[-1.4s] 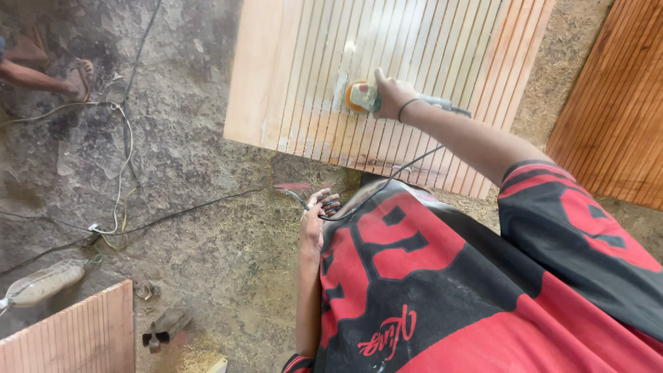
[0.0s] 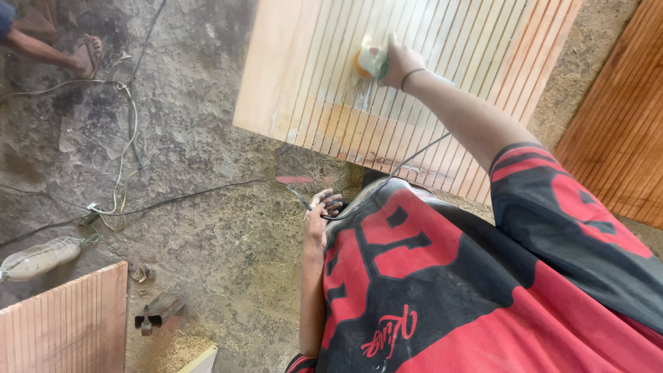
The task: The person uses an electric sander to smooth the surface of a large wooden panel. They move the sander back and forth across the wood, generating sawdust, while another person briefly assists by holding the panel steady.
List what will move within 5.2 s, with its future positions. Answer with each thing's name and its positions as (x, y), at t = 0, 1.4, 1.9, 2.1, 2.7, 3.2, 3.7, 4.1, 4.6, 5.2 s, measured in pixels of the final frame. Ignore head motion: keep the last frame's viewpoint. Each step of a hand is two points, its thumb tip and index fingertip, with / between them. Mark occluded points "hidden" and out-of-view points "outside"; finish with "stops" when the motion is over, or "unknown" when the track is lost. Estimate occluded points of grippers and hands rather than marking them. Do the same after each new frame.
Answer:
electric sander with orange disc: (394, 68) (392, 133) (364, 141) (368, 144) (378, 136) (366, 146) (359, 141) (354, 127) (340, 137) (340, 139)
black power cord: (336, 219) (334, 225) (334, 229) (333, 231) (333, 225) (334, 228) (331, 233) (332, 231) (328, 237) (327, 235)
left hand: (324, 205)/(330, 190) (324, 205)/(331, 191) (322, 210)/(329, 195) (320, 211)/(328, 196) (318, 212)/(325, 197) (319, 210)/(325, 194) (316, 214)/(321, 198) (320, 218)/(325, 198) stops
right hand: (380, 84)/(393, 38) (382, 143)/(393, 112) (354, 152)/(352, 125) (358, 157)/(357, 132) (372, 151)/(364, 117) (359, 163)/(353, 127) (352, 154)/(349, 122) (347, 141)/(339, 100) (335, 151)/(329, 111) (331, 154)/(330, 116)

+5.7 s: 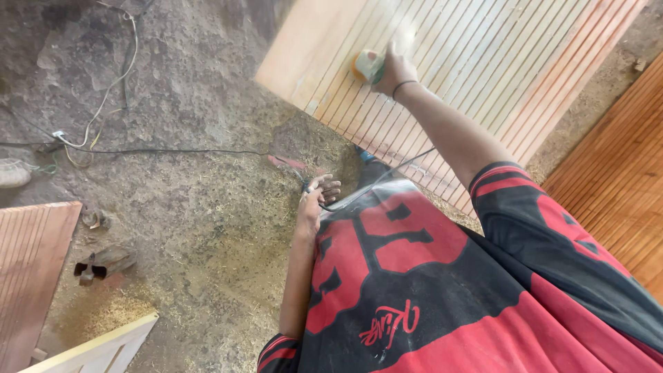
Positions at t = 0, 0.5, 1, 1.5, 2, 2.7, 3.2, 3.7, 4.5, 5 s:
electric sander with orange disc: (385, 75) (368, 121) (391, 85) (371, 131) (403, 93) (374, 124) (391, 92) (354, 111) (364, 81) (342, 101)
black power cord: (327, 209) (324, 212) (332, 207) (325, 208) (328, 205) (325, 203) (323, 203) (314, 214) (306, 210) (310, 208)
left hand: (322, 194)/(330, 176) (325, 195)/(334, 175) (327, 191)/(337, 174) (325, 190)/(334, 172) (321, 192)/(331, 175) (324, 186)/(334, 167) (315, 191)/(323, 173) (314, 198)/(323, 179) (304, 190)/(311, 173) (306, 188)/(314, 172)
right hand: (375, 89)/(391, 50) (357, 129)/(371, 92) (378, 94)/(390, 57) (358, 142)/(365, 110) (393, 104)/(403, 61) (360, 135)/(367, 97) (379, 104)/(393, 60) (341, 120)/(357, 90) (345, 96)/(364, 63) (333, 114)/(340, 78)

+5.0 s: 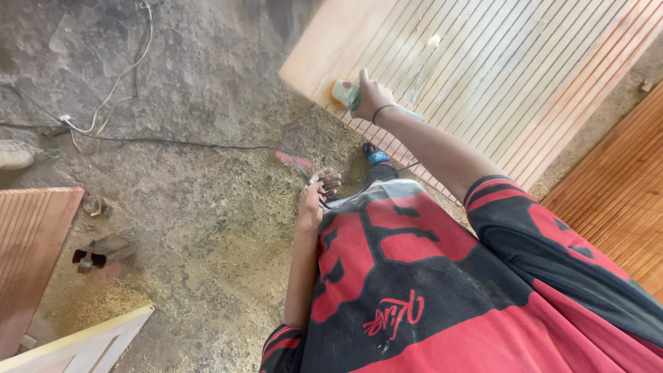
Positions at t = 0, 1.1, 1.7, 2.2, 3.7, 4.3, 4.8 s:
electric sander with orange disc: (365, 100) (393, 55) (414, 54) (450, 10) (462, 10) (413, 61) (470, 0)
black power cord: (324, 205) (332, 211) (348, 189) (361, 195) (333, 116) (330, 119) (327, 116)
left hand: (322, 185)/(330, 170) (321, 191)/(328, 176) (337, 170)/(346, 160) (357, 184)/(356, 155) (338, 110)/(334, 83) (332, 113)/(332, 87) (332, 112)/(332, 86)
right hand: (354, 113)/(364, 78) (377, 52)/(399, 33) (402, 67)/(418, 32) (430, 19)/outside (445, 22)/outside (395, 64)/(411, 42) (451, 12)/outside

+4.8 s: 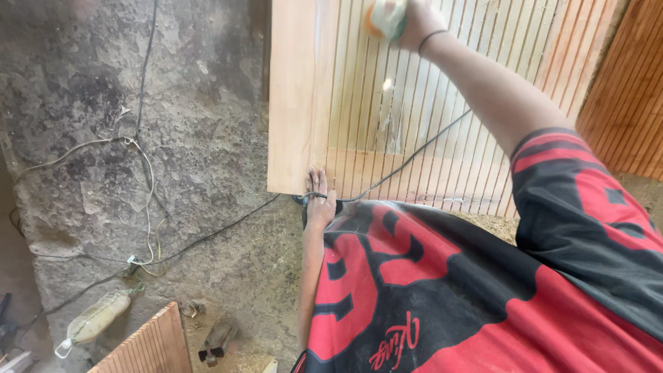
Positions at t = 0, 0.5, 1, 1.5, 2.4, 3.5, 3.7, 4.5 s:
electric sander with orange disc: (406, 24) (374, 120) (391, 24) (410, 112) (431, 101) (446, 27) (444, 9) (458, 27)
right hand: (393, 45)/(402, 10) (364, 132)/(363, 102) (375, 47)/(384, 7) (399, 126)/(396, 89) (417, 115)/(423, 78) (432, 48)/(440, 13) (423, 28)/(433, 1) (441, 46)/(460, 9)

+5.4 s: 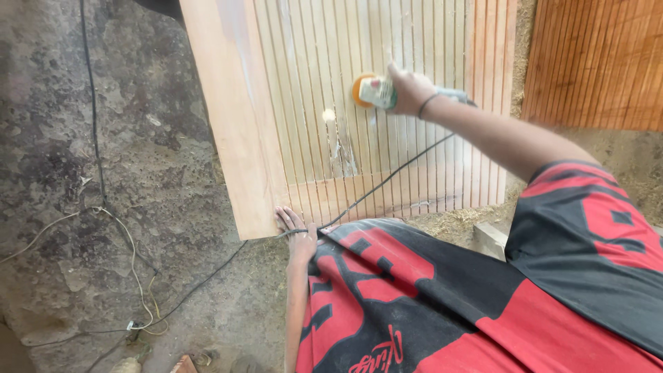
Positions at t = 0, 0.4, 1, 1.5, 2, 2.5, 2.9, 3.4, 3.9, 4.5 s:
electric sander with orange disc: (402, 95) (394, 60) (411, 129) (406, 57) (418, 153) (416, 55) (431, 166) (435, 74) (434, 152) (443, 42)
black power cord: (310, 230) (311, 235) (315, 227) (315, 227) (322, 218) (333, 209) stops
left hand: (313, 224)/(283, 208) (314, 225)/(283, 209) (318, 220)/(283, 208) (318, 220)/(282, 208) (334, 214)/(312, 188) (344, 208)/(334, 180) stops
right hand: (385, 110)/(390, 70) (379, 76)/(396, 41) (396, 142)/(399, 106) (392, 70)/(412, 37) (402, 165)/(402, 135) (401, 70)/(420, 35) (413, 172)/(418, 152) (420, 90)/(435, 56) (417, 163)/(421, 140) (422, 57)/(436, 29)

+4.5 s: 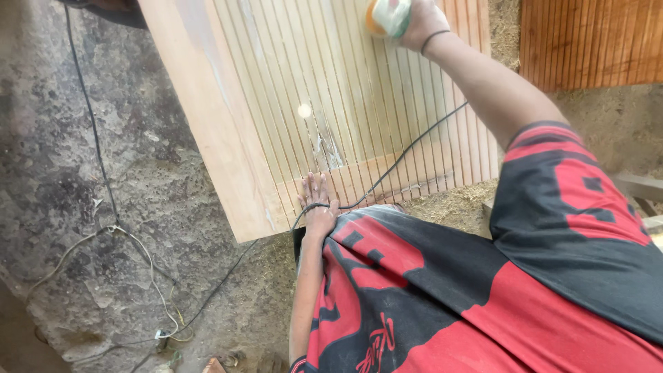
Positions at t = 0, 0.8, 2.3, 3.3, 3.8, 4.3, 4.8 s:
electric sander with orange disc: (408, 21) (422, 74) (441, 49) (456, 9) (505, 102) (477, 8) (469, 38)
black power cord: (325, 205) (326, 207) (332, 206) (351, 196) (398, 179) (409, 174) (410, 172)
left hand: (335, 202)/(321, 175) (334, 202)/(320, 175) (341, 202)/(320, 174) (356, 188)/(329, 174) (397, 170)/(367, 163) (410, 160)/(372, 160) (410, 157)/(372, 158)
right hand: (390, 39)/(399, 8) (412, 91)/(418, 58) (425, 66)/(439, 30) (433, 21)/outside (493, 120)/(490, 98) (468, 29)/outside (458, 55)/(460, 34)

